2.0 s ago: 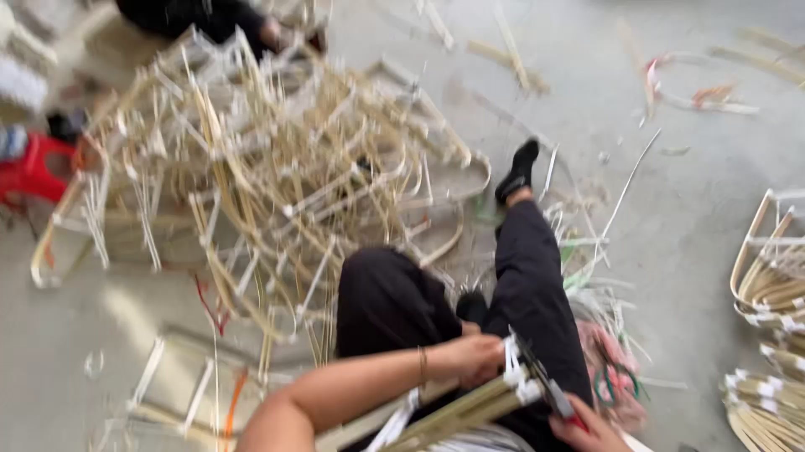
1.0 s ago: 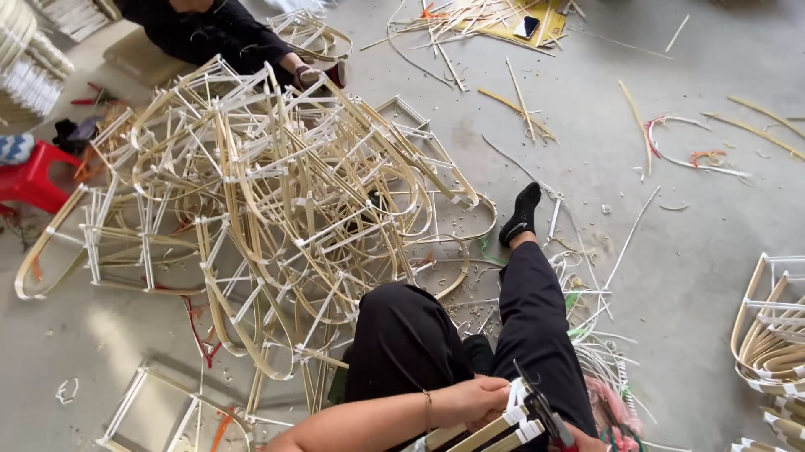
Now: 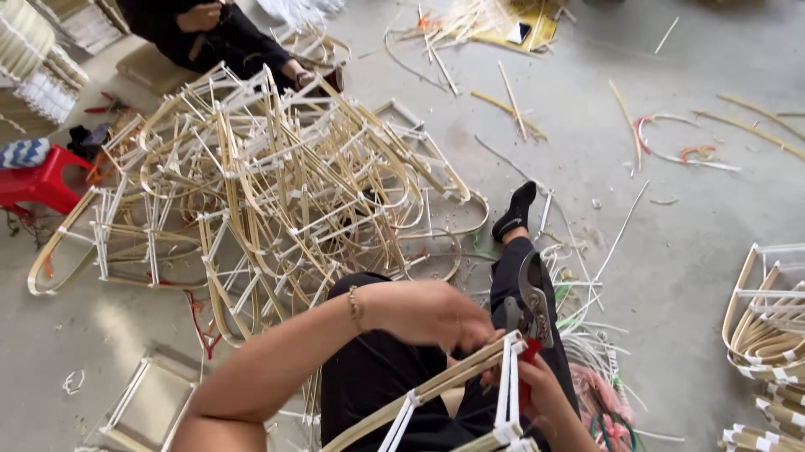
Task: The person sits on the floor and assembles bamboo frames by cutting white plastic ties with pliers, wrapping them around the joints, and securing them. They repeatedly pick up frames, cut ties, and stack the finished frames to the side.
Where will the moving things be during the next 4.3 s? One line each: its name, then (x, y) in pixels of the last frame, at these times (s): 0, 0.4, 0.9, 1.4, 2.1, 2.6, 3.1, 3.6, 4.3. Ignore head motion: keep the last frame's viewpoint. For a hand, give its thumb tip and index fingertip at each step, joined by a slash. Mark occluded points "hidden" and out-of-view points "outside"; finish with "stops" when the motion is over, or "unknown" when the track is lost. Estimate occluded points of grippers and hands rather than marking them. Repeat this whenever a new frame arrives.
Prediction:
U-shaped bamboo frame with white ties: (434, 408) (441, 422) (422, 398) (414, 415) (437, 440) (435, 444) (434, 450) (425, 451) (412, 444)
red-handled cutting pliers: (533, 324) (565, 319) (558, 335) (553, 347) (542, 366) (541, 376) (534, 375) (530, 380) (517, 380)
left hand: (482, 340)/(488, 338) (497, 360)/(509, 361) (477, 303)/(478, 319) (472, 301)/(482, 323) (495, 323)/(507, 325) (498, 332)/(509, 335) (495, 336)/(504, 336) (491, 346)/(505, 343) (483, 350)/(490, 358)
right hand: (507, 359)/(496, 346) (543, 362)/(526, 334) (540, 373)/(521, 346) (535, 396)/(530, 352) (539, 412)/(539, 348) (542, 425)/(539, 357) (538, 421)/(540, 353) (535, 424)/(538, 360) (525, 410)/(524, 375)

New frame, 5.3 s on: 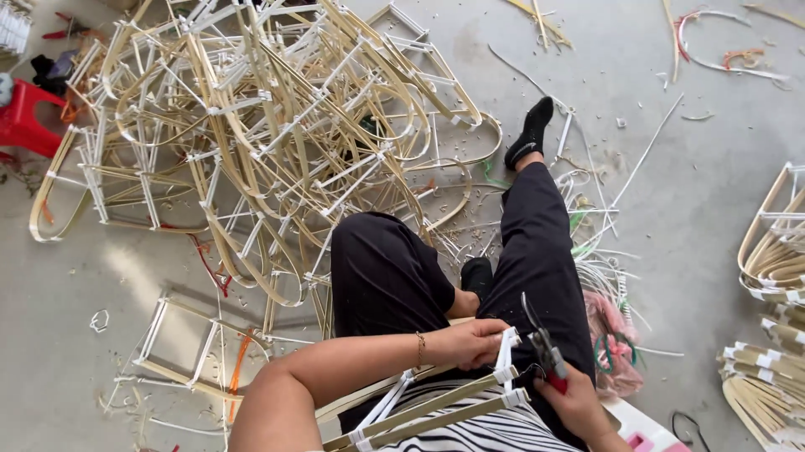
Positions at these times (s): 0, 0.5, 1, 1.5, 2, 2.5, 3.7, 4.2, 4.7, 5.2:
U-shaped bamboo frame with white ties: (421, 402) (436, 247) (523, 230) (557, 248) (554, 248) (527, 232) hidden hidden hidden hidden
red-handled cutting pliers: (546, 352) (606, 308) hidden hidden hidden hidden (584, 320) (584, 320) (584, 320) hidden
U-shaped bamboo frame with white ties: hidden hidden hidden hidden hidden hidden hidden outside (690, 369) (521, 215)
nested stack of bamboo frames: (765, 399) (765, 399) (765, 399) (765, 399) (765, 399) (765, 399) (765, 399) (765, 399) (798, 341) (694, 268)
left hand: (504, 338)/(516, 344) (424, 94)/(433, 92) (451, 93)/(458, 70) (505, 267)/(507, 238) (498, 290)/(487, 275) (466, 242)/(474, 230) (362, 211)/(349, 214) (322, 213)/(305, 213) (345, 209)/(328, 208) (466, 207)/(499, 226)
right hand: (540, 378)/(543, 368) (588, 322)/(598, 331) (564, 335)/(547, 293) (608, 298)/(571, 319) (607, 296)/(569, 318) (600, 300)/(565, 320) (627, 310)/(606, 300) (758, 377)/(767, 391) (635, 278)/(629, 279) (466, 320)/(463, 310)

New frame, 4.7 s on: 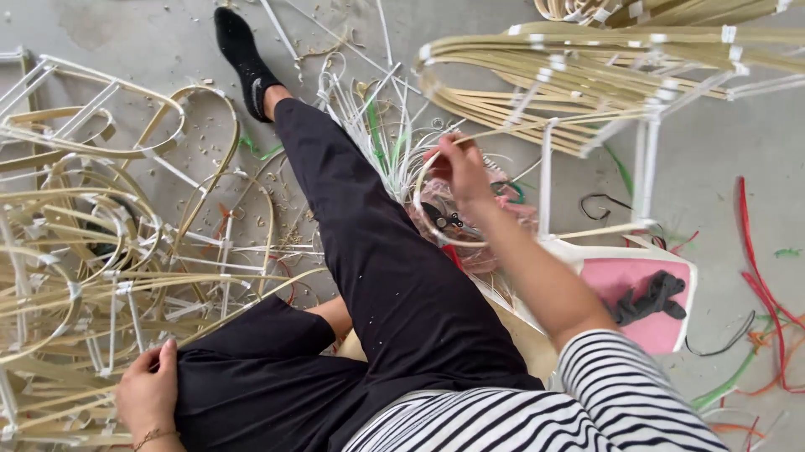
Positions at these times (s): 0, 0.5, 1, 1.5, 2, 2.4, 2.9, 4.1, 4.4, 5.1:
U-shaped bamboo frame with white ties: (547, 176) (260, 243) (273, 284) (279, 285) (283, 290) (274, 298) (253, 344) (256, 378) (168, 421) (283, 445)
nested stack of bamboo frames: (597, 78) (483, 88) stops
left hand: (169, 342)/(161, 351) (193, 309)/(251, 279) (190, 335)/(231, 347) (195, 335)/(235, 346) (205, 349)/(245, 359) (171, 351)/(226, 321) (114, 322)/(96, 296) (63, 402)/(75, 339) outside (283, 338)/(308, 339)
right hand: (445, 139)/(445, 139) (322, 372)/(314, 361) (345, 241)/(333, 204) (361, 220)/(320, 248) (332, 268)/(321, 252) (335, 278)/(327, 267) (313, 270)/(290, 248) (325, 320)/(316, 290) (372, 336)/(345, 287) (456, 224)/(470, 193)

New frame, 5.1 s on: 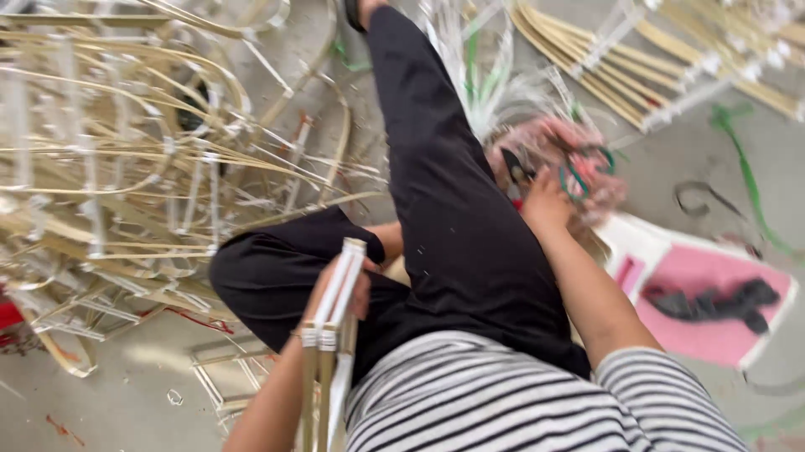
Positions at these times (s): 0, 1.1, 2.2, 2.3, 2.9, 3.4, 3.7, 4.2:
red-handled cutting pliers: (518, 182) (505, 206) (448, 242) (446, 240) (439, 231) (436, 187) (420, 137) (444, 197)
U-shaped bamboo frame with white ties: (330, 352) (378, 370) (389, 380) (391, 374) (383, 358) (326, 309) (312, 323) (374, 368)
left hand: (346, 258)/(368, 266) (386, 252)/(401, 236) (385, 243)/(402, 238) (388, 242)/(403, 237) (386, 235)/(400, 227) (253, 183)/(247, 163) (245, 285)/(241, 227) (379, 242)/(386, 211)
right hand: (524, 198)/(547, 169) (516, 268)/(506, 231) (481, 282)/(438, 223) (478, 283)/(436, 220) (465, 257)/(438, 229) (452, 244)/(430, 209) (408, 209)/(399, 165) (461, 255)/(427, 206)

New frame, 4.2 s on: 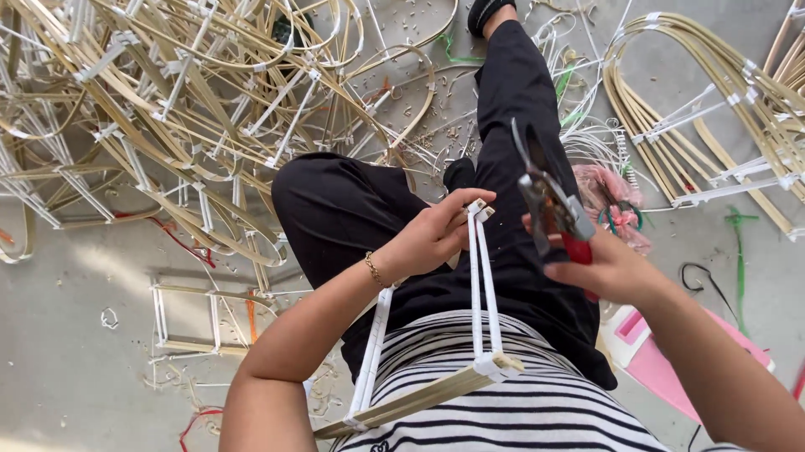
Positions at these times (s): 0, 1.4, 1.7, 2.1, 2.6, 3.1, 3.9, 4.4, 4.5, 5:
red-handled cutting pliers: (553, 211) (517, 256) (515, 254) (536, 270) (532, 270) (526, 264) (598, 220) hidden hidden hidden
U-shaped bamboo frame with white ties: (421, 345) (418, 349) (419, 345) (429, 336) (456, 302) (435, 298) (358, 103) (463, 135) (479, 146) (486, 142)
left hand: (475, 228)/(491, 201) (465, 233)/(480, 226) (466, 231)/(480, 218) (483, 240)/(490, 244) (486, 252)/(491, 259) (478, 244)/(481, 251) outside outside (385, 53)/(386, 5) (408, 216)/(411, 172)
right hand: (546, 271)/(529, 213) (535, 297)/(532, 224) (531, 284)/(526, 241) (538, 315)/(538, 265) (540, 304)/(533, 272) (531, 296)/(520, 267) (584, 236)/(593, 230) (519, 221)/(511, 198) (523, 224)/(511, 203) (538, 196)/(527, 184)

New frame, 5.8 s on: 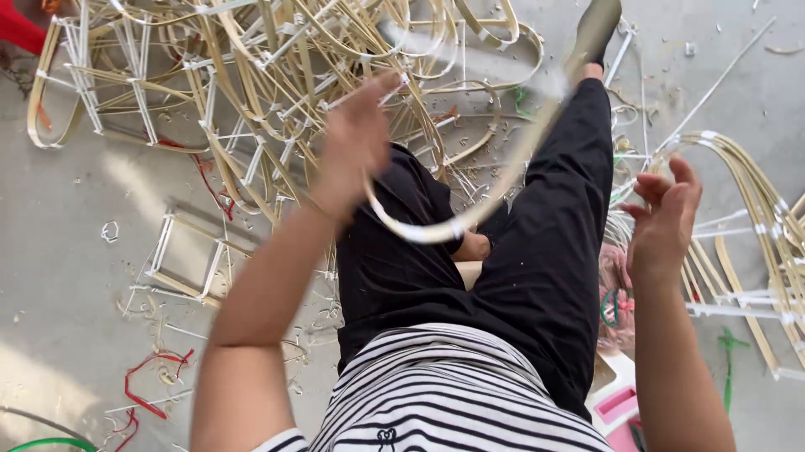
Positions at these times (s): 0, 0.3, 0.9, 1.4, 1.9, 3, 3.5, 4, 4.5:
U-shaped bamboo frame with white ties: (472, 88) outside hidden hidden hidden hidden hidden hidden hidden
U-shaped bamboo frame with white ties: hidden hidden (720, 273) (675, 221) (600, 153) (636, 185) (601, 154) (642, 208) (665, 236)
dark gray gloves: (678, 448) (678, 448) (678, 448) (678, 448) (678, 448) (678, 448) (672, 423) (610, 326) (694, 287)
left hand: (389, 107)/(396, 80) (291, 30)/outside (376, 146)/(369, 137) (392, 138)/(384, 129) (499, 159)/(505, 158) (509, 240)/(518, 237) (526, 250)/(537, 234) (558, 281)/(568, 264) (543, 287)/(555, 277)
right hand: (687, 188)/(666, 166) (563, 261)/(594, 234) (654, 216)/(687, 201) (661, 205)/(675, 201) (605, 212)/(629, 198) (598, 226)/(663, 207) (676, 411)/(689, 399) (605, 325)/(614, 305) (618, 231)/(664, 233)

